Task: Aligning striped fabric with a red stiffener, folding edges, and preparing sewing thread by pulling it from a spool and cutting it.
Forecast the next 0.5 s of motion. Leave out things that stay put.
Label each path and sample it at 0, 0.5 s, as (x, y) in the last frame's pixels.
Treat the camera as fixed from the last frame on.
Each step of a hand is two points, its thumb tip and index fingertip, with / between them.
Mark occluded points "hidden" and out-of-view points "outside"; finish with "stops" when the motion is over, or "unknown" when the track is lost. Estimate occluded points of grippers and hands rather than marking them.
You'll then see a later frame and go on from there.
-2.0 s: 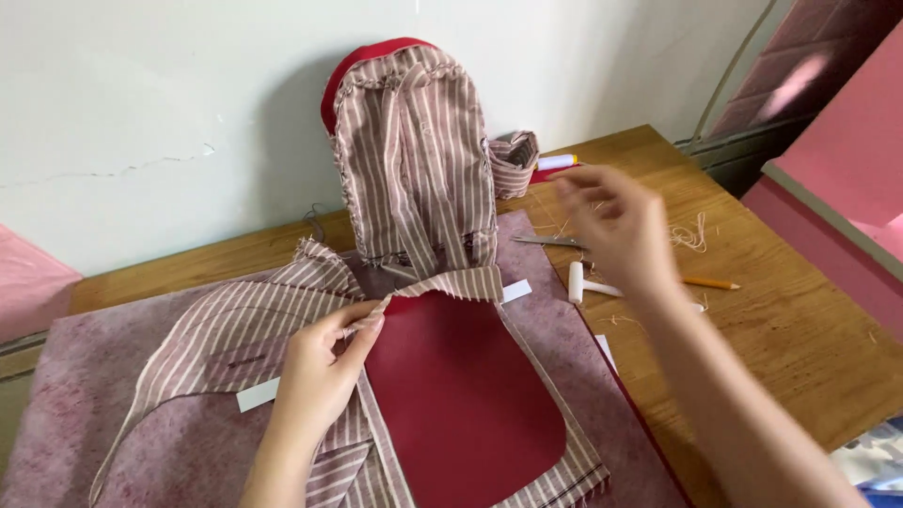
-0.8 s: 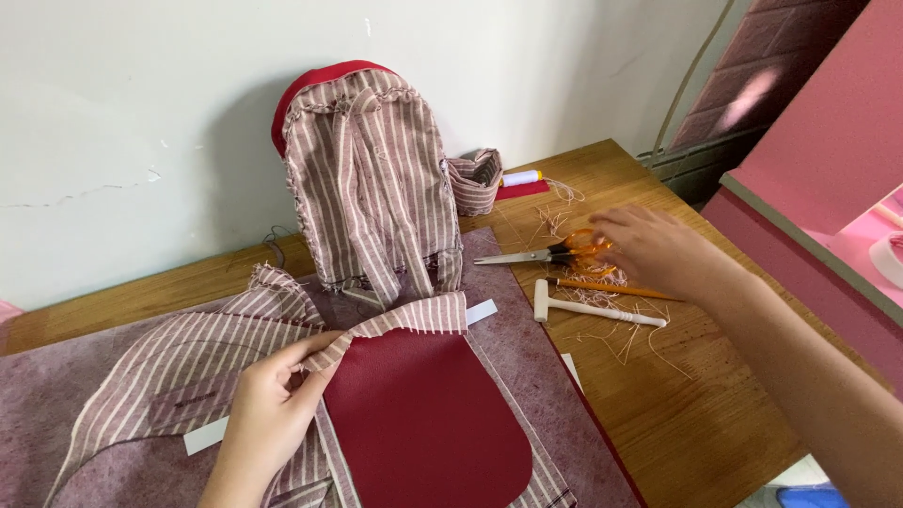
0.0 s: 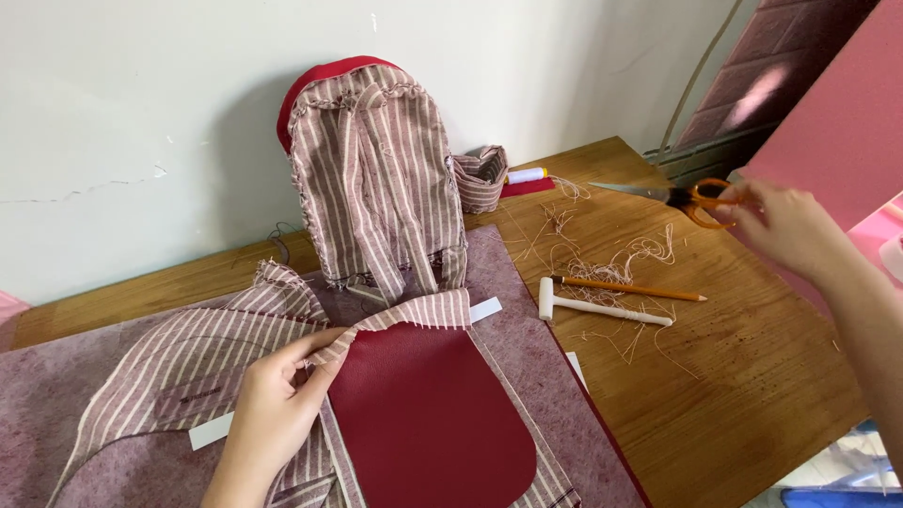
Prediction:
orange-handled scissors: (677, 198) (665, 226)
right hand: (723, 209)/(722, 207) (663, 233)/(668, 216)

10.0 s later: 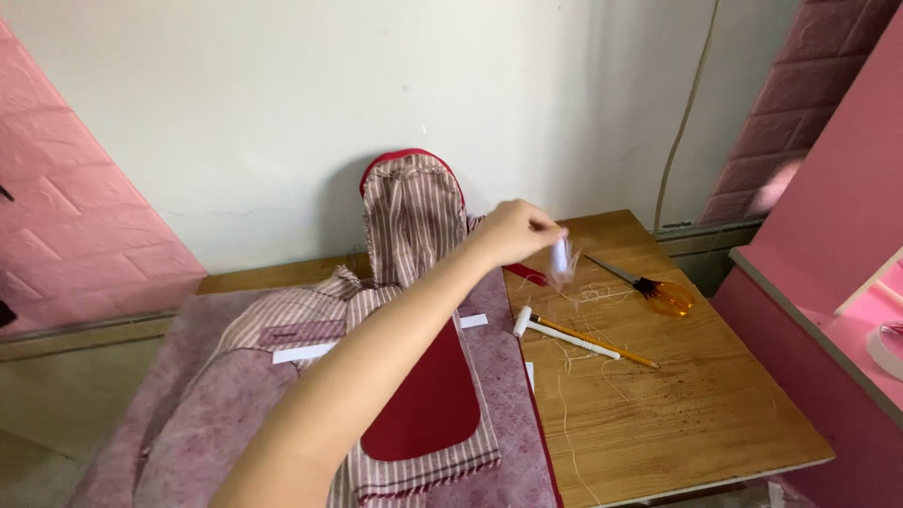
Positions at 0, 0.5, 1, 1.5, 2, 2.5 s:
white thread spool with yellow ends: (560, 254) (541, 251) (513, 279) (495, 293) (494, 284) (491, 278)
tangle of pale thread: (562, 281) (546, 277) (535, 304) (536, 296) (522, 291) (535, 308)
left hand: (564, 224)/(563, 222) (544, 235)/(542, 234) (498, 267)/(507, 261) (482, 288)/(493, 279) (489, 289)/(500, 273) (485, 288)/(493, 271)

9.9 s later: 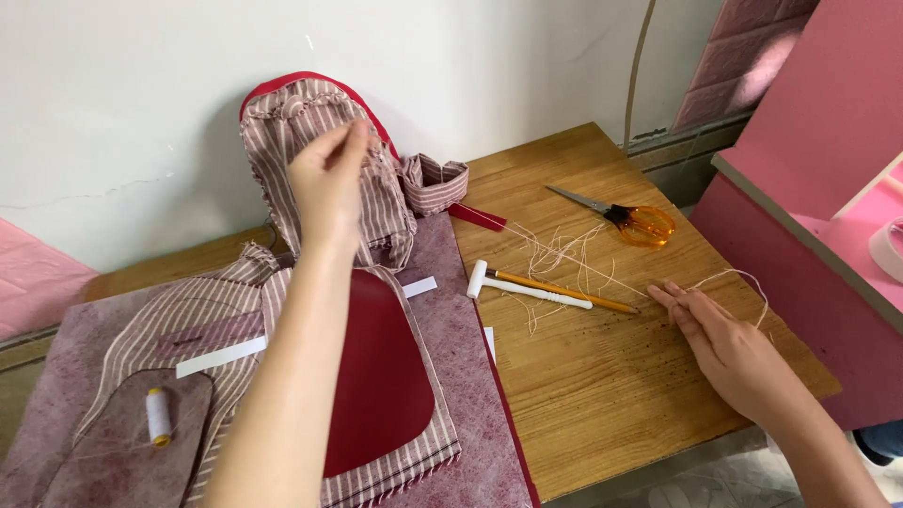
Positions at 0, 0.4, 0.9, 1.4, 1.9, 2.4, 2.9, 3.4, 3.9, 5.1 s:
tangle of pale thread: (371, 152) (327, 171) (372, 224) (383, 233) (310, 234) (166, 248) (168, 260) hidden hidden (14, 303)
left hand: (366, 125)/(371, 127) (310, 138)/(321, 134) (360, 190)/(371, 182) (374, 196)/(385, 193) (278, 202)/(292, 195) (103, 237)/(112, 228) (111, 244)/(123, 237) (177, 304)/(178, 265) (220, 355)/(237, 331) outside
right hand: (677, 321)/(662, 311) (690, 312)/(669, 309) (666, 318)/(690, 288) (552, 334)/(589, 311) (572, 318)/(594, 318) (582, 308)/(605, 311) (586, 305)/(616, 309) (587, 305)/(619, 307) (584, 307)/(618, 311) (591, 304)/(611, 308)

